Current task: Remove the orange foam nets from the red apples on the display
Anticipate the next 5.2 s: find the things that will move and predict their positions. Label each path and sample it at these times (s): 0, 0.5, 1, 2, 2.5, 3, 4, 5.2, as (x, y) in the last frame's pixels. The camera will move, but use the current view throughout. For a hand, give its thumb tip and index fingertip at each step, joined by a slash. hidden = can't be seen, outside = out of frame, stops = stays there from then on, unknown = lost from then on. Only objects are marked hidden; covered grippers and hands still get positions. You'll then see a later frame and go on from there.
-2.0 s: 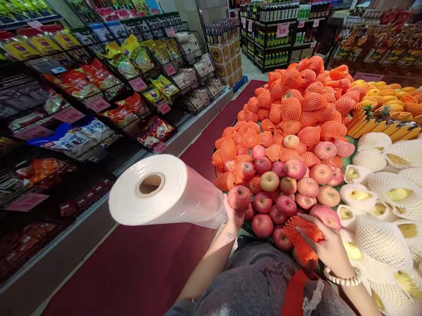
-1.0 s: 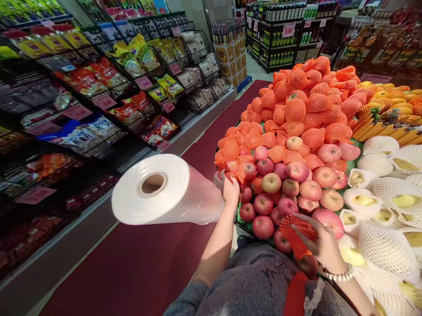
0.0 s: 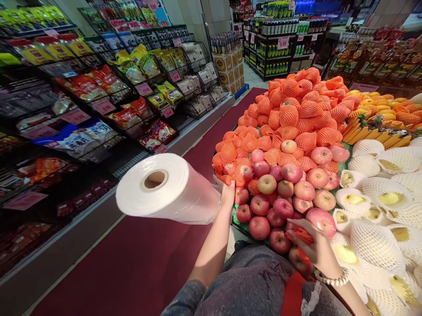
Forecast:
bunch of orange foam nets: (300, 235) (299, 236) (298, 236) hidden hidden (288, 248) (300, 232) (317, 232)
pale red-yellow apple: (226, 181) (227, 181) (261, 201) (290, 213) (284, 220) (282, 217) (250, 193) (226, 186)
orange foam net: (226, 181) (227, 181) (261, 201) (292, 215) (289, 227) (282, 216) (294, 214) hidden
left hand: (232, 181)/(221, 177) (233, 183)/(221, 177) (255, 202)/(251, 192) (272, 245)/(283, 217) (276, 232)/(271, 197) (290, 240)/(281, 204) (248, 193)/(247, 188) (229, 187)/(227, 183)
right hand: (291, 234)/(288, 224) (290, 233)/(286, 224) (284, 227)/(283, 209) unknown

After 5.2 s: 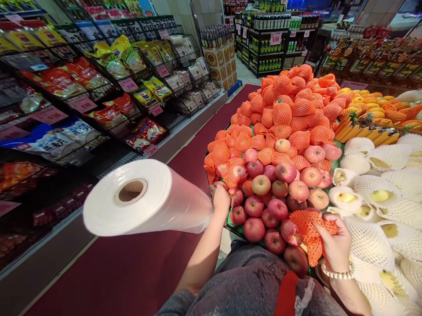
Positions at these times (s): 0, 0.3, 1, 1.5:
yellow-green apple: (261, 185) (261, 185) (262, 191) (272, 229)
left hand: (223, 189)/(220, 184) (223, 191)/(223, 183) (266, 200)/(257, 180) (273, 238)/(279, 214)
right hand: (313, 222)/(322, 223) (314, 225)/(321, 225) (323, 227)/(332, 229) (320, 224)/(329, 225)

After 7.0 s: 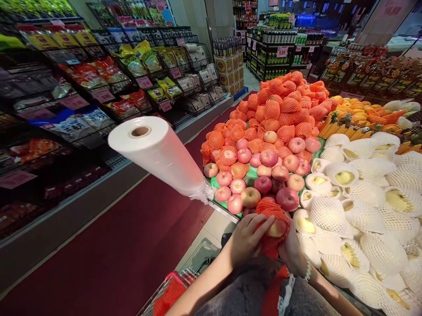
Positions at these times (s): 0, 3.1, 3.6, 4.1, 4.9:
bunch of orange foam nets: (271, 244) outside hidden hidden hidden
large red apple: (228, 156) (228, 156) (228, 156) (228, 156) (247, 174)
orange foam net: (226, 159) (226, 159) (226, 159) (226, 159) (246, 172)
left hand: (262, 236)/(273, 219) outside unknown
right hand: (285, 213)/(275, 211) (251, 208)/(250, 197) (296, 197)/(297, 191) (302, 202)/(302, 198) (314, 199)/(313, 196)

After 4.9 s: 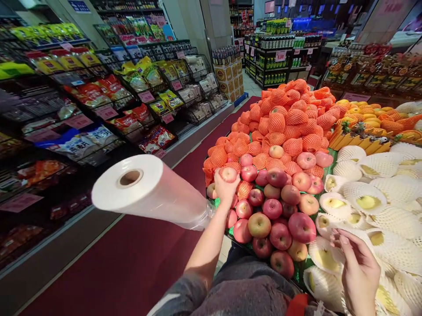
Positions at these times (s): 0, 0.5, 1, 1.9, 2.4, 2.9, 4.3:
large red apple: (254, 199) (279, 227) (289, 245) (307, 245) (294, 248) (301, 240) (244, 187)
orange foam net: (252, 200) (278, 223) (288, 246) outside outside hidden hidden
apple in orange foam net: (244, 190) (244, 190) (244, 190) (244, 190) (244, 190) (244, 190) (217, 236)
right hand: (337, 238)/(335, 232) (288, 240)/(291, 223) (281, 262)/(289, 231) (314, 241)/(307, 238) (287, 272)/(291, 232) (301, 248)/(299, 227) (236, 193)/(246, 186)

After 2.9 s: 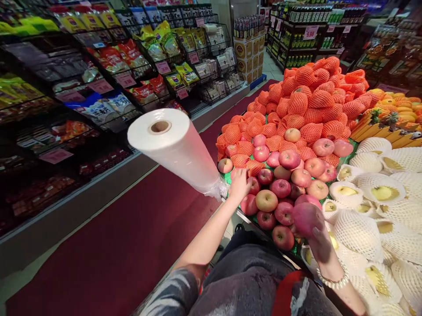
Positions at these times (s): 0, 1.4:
large red apple: (307, 219) (256, 163)
apple in orange foam net: (254, 168) (227, 202)
left hand: (250, 177)/(248, 169) (223, 211)/(228, 190)
right hand: (307, 224)/(307, 208) (250, 168)/(259, 164)

